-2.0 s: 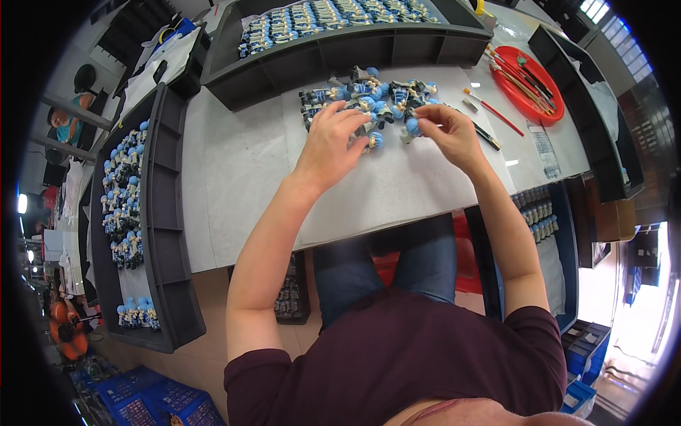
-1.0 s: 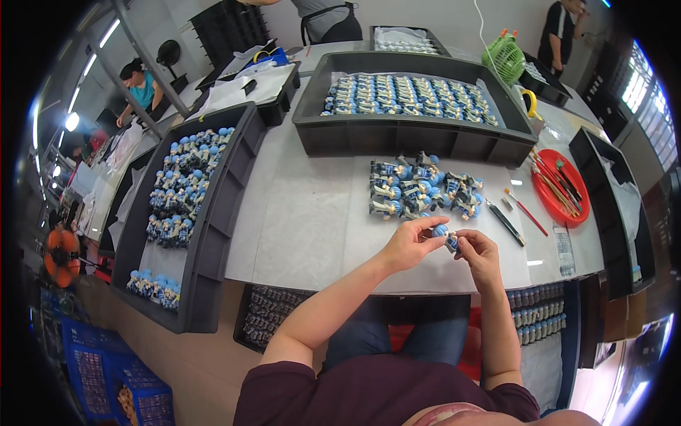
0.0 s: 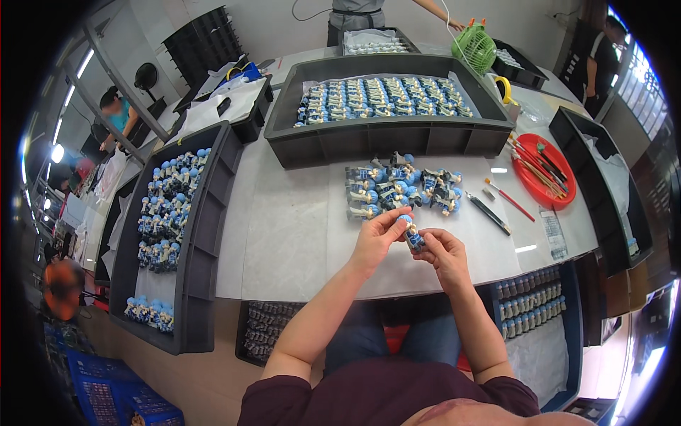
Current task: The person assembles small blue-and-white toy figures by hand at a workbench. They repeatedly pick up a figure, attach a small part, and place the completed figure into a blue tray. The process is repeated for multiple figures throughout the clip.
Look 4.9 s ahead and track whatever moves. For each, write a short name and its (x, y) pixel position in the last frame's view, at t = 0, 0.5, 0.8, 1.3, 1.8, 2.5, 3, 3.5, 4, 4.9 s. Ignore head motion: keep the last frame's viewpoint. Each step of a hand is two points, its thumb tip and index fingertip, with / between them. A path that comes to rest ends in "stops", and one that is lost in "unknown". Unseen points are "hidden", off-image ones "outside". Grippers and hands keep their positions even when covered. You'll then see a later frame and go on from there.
blue-haired toy figure: (412, 233) (402, 254) (395, 262) (400, 261) (399, 262) (400, 257) (409, 263) (407, 268) (414, 261) (413, 251)
left hand: (403, 221)/(410, 209) (396, 246)/(401, 233) (391, 256)/(395, 244) (397, 255)/(400, 242) (397, 254)/(402, 242) (388, 246)/(394, 235) (399, 245)/(407, 238) (397, 248)/(403, 239) (400, 256)/(402, 228) (397, 246)/(403, 234)
right hand: (429, 235)/(419, 232) (467, 330)/(468, 326) (462, 385)/(461, 385) (462, 360)/(461, 361) (462, 362)/(461, 363) (473, 332)/(472, 332) (427, 267)/(414, 263) (416, 276)/(428, 255) (427, 273)/(439, 251) (440, 268)/(456, 246)

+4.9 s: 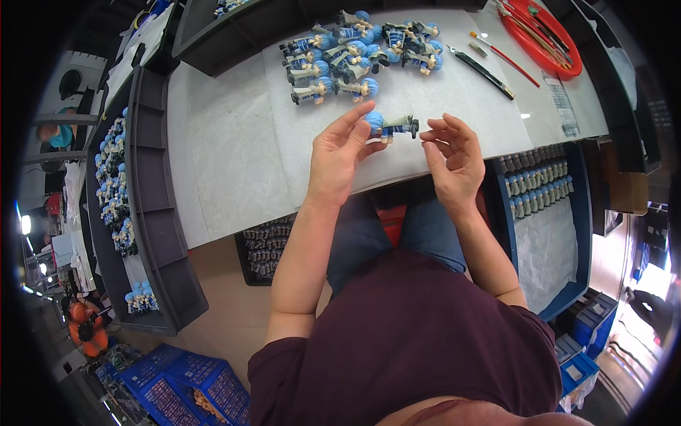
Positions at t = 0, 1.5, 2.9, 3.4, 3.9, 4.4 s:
blue-haired toy figure: (390, 126) (372, 111) (427, 153) (417, 109) (224, 65) (409, 126)
left hand: (367, 123)/(372, 106) (345, 106)/(355, 105) (410, 151)/(416, 132) (392, 73)/(409, 80) (195, 72)/(221, 57) (383, 103)/(398, 108)
right hand: (431, 144)/(448, 113) (623, 291)/(623, 282) (463, 180)/(481, 153) (460, 67)/(465, 47) (542, 43)/(561, 44) (412, 151)/(415, 113)

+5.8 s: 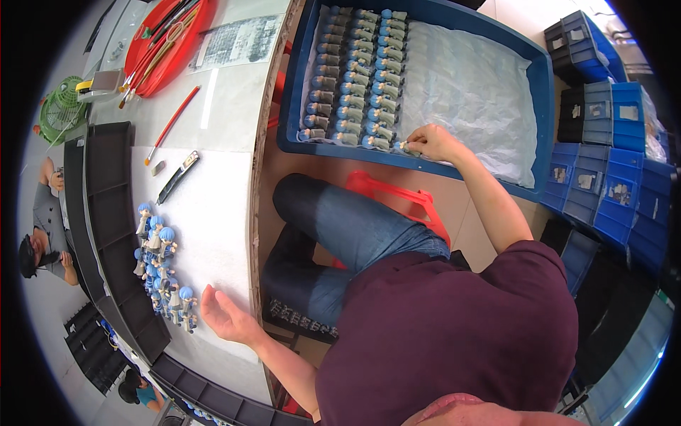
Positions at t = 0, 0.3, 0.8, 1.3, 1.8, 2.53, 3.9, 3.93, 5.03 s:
blue-haired toy figure: (187, 301) (187, 297) (188, 290) (211, 315) (214, 310) (213, 308) (218, 306) (218, 306) (410, 109)
left hand: (216, 295)/(207, 291) (224, 290)/(213, 287) (195, 294)/(181, 292) (198, 327)/(195, 310) (203, 323)/(197, 308) (211, 324)/(198, 311) (214, 320)/(201, 312) (215, 320)/(201, 313) (224, 323)/(214, 316)
right hand: (410, 150)/(411, 143) (415, 140)/(417, 133) (276, 228)/(265, 221) (214, 315)/(205, 301) (215, 311)/(208, 300) (229, 313)/(204, 294) (234, 299)/(206, 296) (234, 299)/(206, 297) (411, 116)/(414, 103)

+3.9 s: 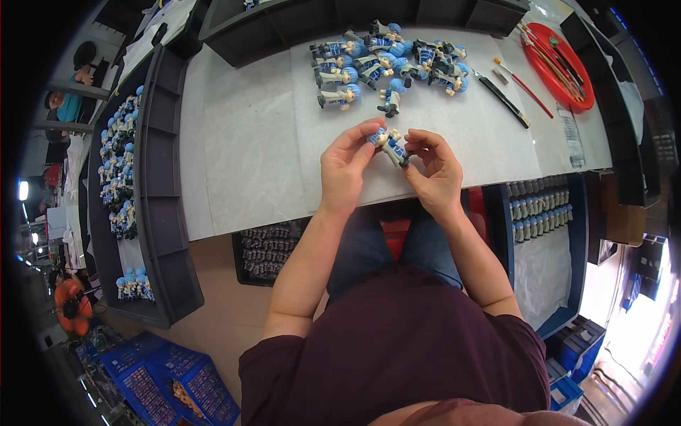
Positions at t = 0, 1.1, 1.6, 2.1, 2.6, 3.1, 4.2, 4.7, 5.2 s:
blue-haired toy figure: (392, 146) (535, 251) (508, 256) hidden hidden hidden hidden hidden hidden
blue-haired toy figure: (338, 97) (338, 97) (338, 97) (338, 97) (356, 106) (384, 134) (391, 135) (389, 138) (384, 142)
left hand: (372, 142)/(376, 122) (358, 152)/(363, 137) (361, 150)/(365, 136) (390, 160)/(397, 145) (366, 113)/(362, 94) (367, 121)/(376, 112) (362, 120)/(374, 118) (365, 124)/(375, 116) (368, 131)/(374, 114)
right hand: (405, 165)/(410, 133) (533, 254)/(540, 252) (506, 261)/(514, 255) (520, 253)/(525, 247) (487, 191)/(489, 180) (405, 146)/(397, 135) (402, 154)/(402, 129) (397, 159)/(401, 130) (401, 159)/(408, 130)

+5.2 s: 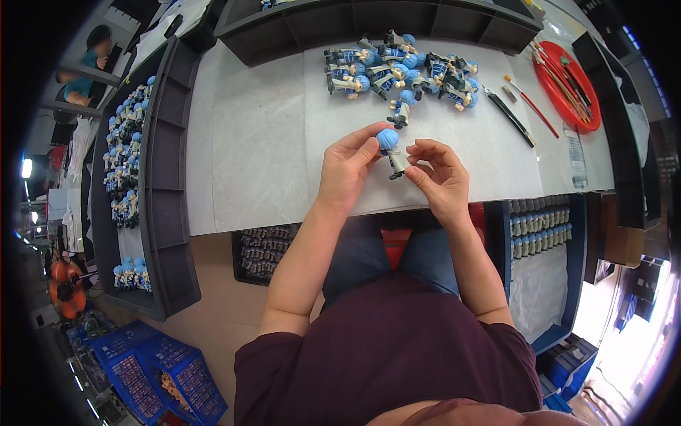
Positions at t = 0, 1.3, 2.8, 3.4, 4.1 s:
blue-haired toy figure: (392, 152) (390, 151) (516, 271) (509, 269) hidden
left hand: (376, 141)/(383, 124) (372, 138)/(380, 121) (363, 145)/(369, 139) (367, 147)/(373, 141) (400, 128)/(399, 109)
right hand: (407, 170)/(416, 142) (409, 167)/(412, 144) (513, 273)/(519, 270) (514, 272)/(516, 268) (535, 239)/(540, 229)

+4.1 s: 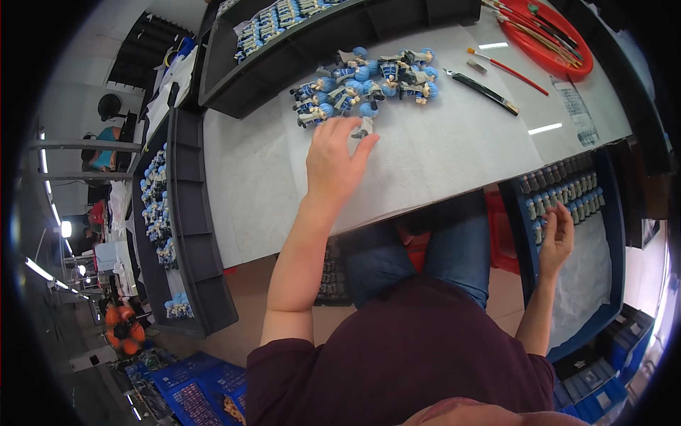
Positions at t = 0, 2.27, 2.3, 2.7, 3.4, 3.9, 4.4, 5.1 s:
blue-haired toy figure: (365, 120) (364, 159) (364, 160) (361, 155) (366, 154) (365, 157) (426, 169) (553, 245)
left hand: (368, 141)/(361, 124) (335, 156)/(343, 140) (335, 156)/(343, 140) (330, 152)/(342, 140) (346, 160)/(341, 141) (352, 169)/(346, 144) (353, 174)/(349, 148) (349, 168)/(352, 154)
right hand: (553, 216)/(557, 203) (378, 160)/(369, 153) (378, 160)/(369, 153) (364, 179)/(364, 152) (376, 173)/(376, 134) (374, 168)/(372, 145) (449, 183)/(458, 171) (552, 248)/(558, 244)

